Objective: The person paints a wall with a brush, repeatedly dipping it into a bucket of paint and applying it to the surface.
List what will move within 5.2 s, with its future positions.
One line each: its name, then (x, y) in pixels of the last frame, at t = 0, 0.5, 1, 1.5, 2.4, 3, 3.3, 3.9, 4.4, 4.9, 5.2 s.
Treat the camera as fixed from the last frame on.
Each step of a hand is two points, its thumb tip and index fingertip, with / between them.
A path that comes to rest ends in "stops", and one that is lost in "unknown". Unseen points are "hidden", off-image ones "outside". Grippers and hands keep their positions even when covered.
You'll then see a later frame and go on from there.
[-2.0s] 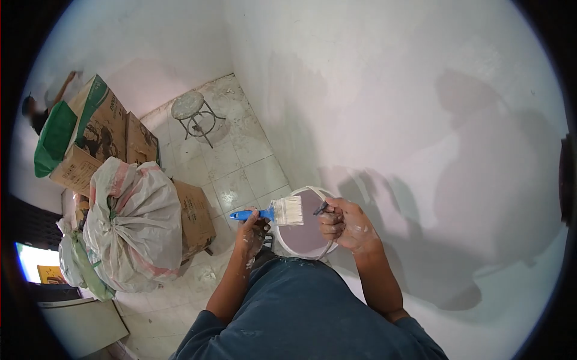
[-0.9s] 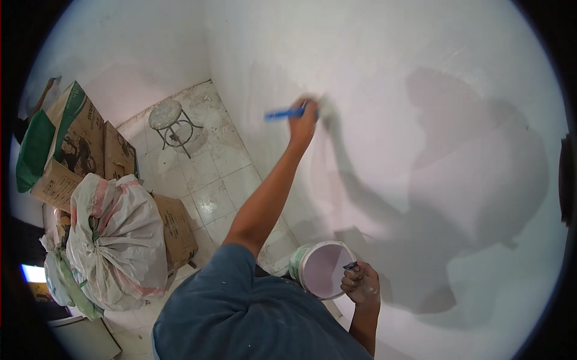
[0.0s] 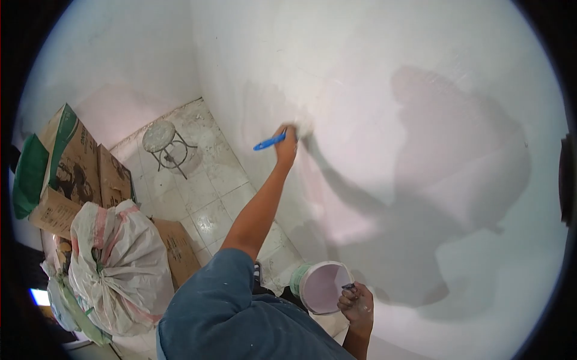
paintbrush with blue handle: (283, 136) (304, 94) (330, 17) (347, 94) (316, 120) (344, 126) (399, 12) (425, 21) (361, 71) (314, 169) (401, 74)
white paint bucket: (322, 287) (309, 287) (309, 289) (317, 290) (350, 299) (342, 295) (344, 301) (347, 308) (347, 310) (338, 304) (323, 296)
left hand: (294, 126)/(298, 129) (315, 82)/(321, 89) (352, 3)/(360, 13) (370, 89)/(371, 100) (331, 108)/(337, 116) (362, 116)/(364, 127) (426, 17)/(427, 30) (454, 22)/(452, 36) (372, 78)/(367, 87) (323, 161)/(327, 168) (424, 62)/(426, 68)
right hand: (357, 282)/(357, 293) (345, 282)/(346, 293) (344, 283)/(344, 294) (350, 282)/(351, 294) (371, 289)/(374, 298) (359, 283)/(366, 292) (361, 286)/(368, 294) (366, 294)/(373, 303) (367, 298)/(371, 305) (355, 296)/(361, 305) (348, 292)/(354, 303)

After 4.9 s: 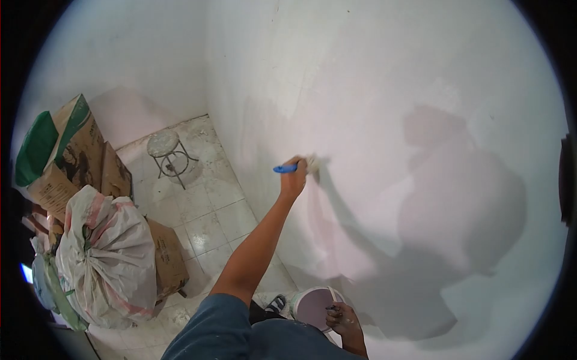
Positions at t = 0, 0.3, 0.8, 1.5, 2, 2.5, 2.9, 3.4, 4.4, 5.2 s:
paintbrush with blue handle: (296, 167) (353, 65) (330, 144) (310, 157) (274, 130) (282, 85) (280, 99) (273, 128) (291, 61) (351, 80)
white paint bucket: (316, 310) (300, 298) (274, 287) (256, 284) (252, 276) (251, 277) (249, 272) (250, 267) (257, 262) (270, 296)
left hand: (304, 161)/(308, 168) (370, 52)/(375, 57) (333, 139)/(336, 134) (312, 148)/(315, 146) (281, 122)/(287, 122) (291, 78)/(296, 79) (289, 98)/(291, 97) (277, 126)/(280, 128) (304, 56)/(308, 64) (369, 72)/(376, 79)
right hand: (335, 303)/(342, 313) (327, 295)/(332, 307) (295, 292)/(295, 302) (275, 294)/(275, 306) (272, 290)/(271, 300) (271, 288)/(270, 297) (269, 283)/(267, 292) (269, 278)/(267, 286) (276, 269)/(276, 278) (284, 297)/(286, 307)

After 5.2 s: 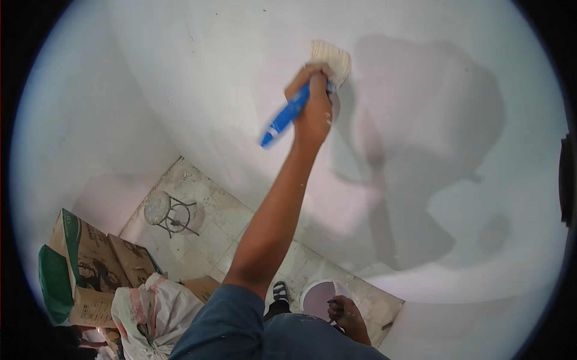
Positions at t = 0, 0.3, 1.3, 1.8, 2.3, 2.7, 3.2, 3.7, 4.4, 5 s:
paintbrush with blue handle: (306, 94) (293, 167) (293, 136) (295, 164) (292, 202) (250, 290) (198, 273) (217, 238) (234, 221) (243, 208)
white paint bucket: (325, 301) (348, 307) (370, 305) (372, 310) (335, 303) (300, 303) (259, 281) (205, 261) (209, 224) (211, 206)
left hand: (320, 76)/(330, 80) (299, 155)/(305, 158) (301, 117)/(310, 127) (304, 153)/(312, 158) (293, 193)/(297, 192) (253, 286)/(257, 287) (202, 268)/(199, 269) (223, 247)/(220, 241) (234, 223)/(236, 214) (242, 207)/(241, 201)
right hand: (337, 297)/(342, 304) (359, 301)/(365, 306) (388, 298)/(394, 304) (391, 303)/(392, 308) (361, 307)/(365, 314) (320, 300)/(325, 306) (269, 268)/(277, 274) (202, 222)/(216, 229) (201, 189)/(216, 197) (209, 173)/(228, 179)

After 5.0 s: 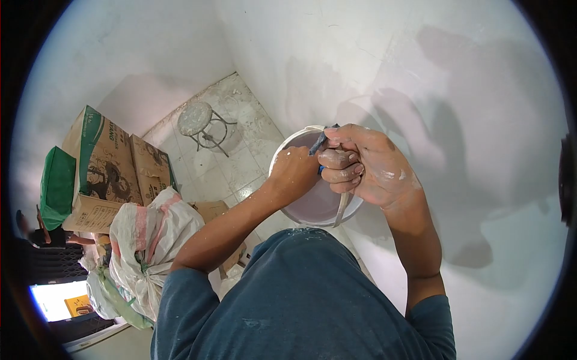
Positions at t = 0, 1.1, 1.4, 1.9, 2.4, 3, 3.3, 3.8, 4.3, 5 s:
paintbrush with blue handle: (320, 169) (275, 152) (284, 169) outside outside outside (329, 113) (344, 94) (357, 39) (313, 100)
white paint bucket: (316, 178) (336, 157) (327, 159) (334, 186) (343, 211) (350, 218) (355, 226) stops
left hand: (321, 168)/(320, 159) (262, 148)/(264, 147) (284, 160)/(283, 159) outside outside outside (334, 101)/(340, 110) (350, 82)/(357, 89) (365, 24)/(374, 34) (318, 88)/(323, 93)
right hand: (332, 128)/(358, 149) (351, 116)/(367, 132) (348, 134)/(360, 148) (364, 171)/(368, 187) (373, 200)/(373, 212) (379, 211)/(380, 223) (381, 217)/(383, 229) (378, 220)/(382, 230) (375, 219)/(379, 229) (381, 222)/(385, 235)

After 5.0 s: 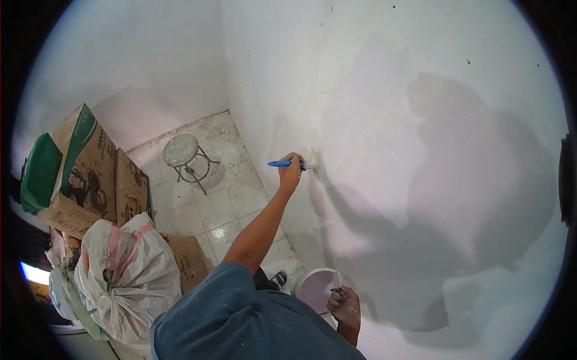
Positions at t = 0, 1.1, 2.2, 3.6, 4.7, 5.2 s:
paintbrush with blue handle: (294, 164) (348, 137) (336, 144) (290, 182) (315, 124) (256, 191)
white paint bucket: (317, 291) (324, 295) (321, 291) (319, 306) (286, 261) (273, 255)
left hand: (300, 152)/(304, 158) (359, 124)/(364, 132) (352, 138)/(357, 144) (298, 175)/(302, 177) (319, 117)/(324, 117) (267, 192)/(263, 189)
right hand: (344, 286)/(347, 297) (344, 287)/(345, 297) (344, 289)/(345, 299) (339, 308)/(339, 316) (308, 273)/(307, 283) (293, 259)/(292, 267)

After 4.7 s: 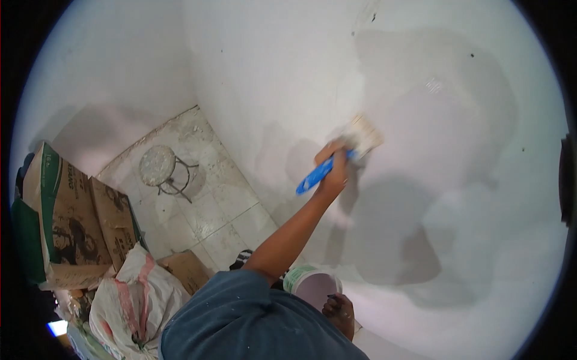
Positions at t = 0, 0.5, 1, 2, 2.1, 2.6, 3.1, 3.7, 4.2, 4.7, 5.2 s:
paintbrush with blue handle: (338, 158) (265, 221) (270, 238) (261, 225) (253, 220) (213, 218) (225, 241) (229, 244) (218, 190) (290, 149) (319, 138)
white paint bucket: (314, 287) (302, 286) (275, 249) (256, 254) (259, 251) (263, 242) (259, 235) (261, 239) (277, 260) (323, 306) (341, 309)
left hand: (341, 150)/(347, 149) (277, 220)/(272, 216) (274, 248)/(275, 242) (270, 234)/(268, 227) (259, 228)/(256, 222) (210, 214)/(208, 211) (231, 249)/(233, 248) (231, 252)/(235, 252) (207, 184)/(219, 183) (300, 136)/(307, 140) (334, 119)/(339, 129)
right hand: (337, 295)/(338, 303) (321, 286)/(322, 293) (304, 237)/(311, 252) (277, 214)/(293, 231) (283, 213)/(298, 227) (282, 209)/(297, 227) (285, 210)/(299, 228) (280, 211)/(295, 231) (310, 253)/(318, 270) (349, 297)/(352, 308) (368, 305)/(368, 315)

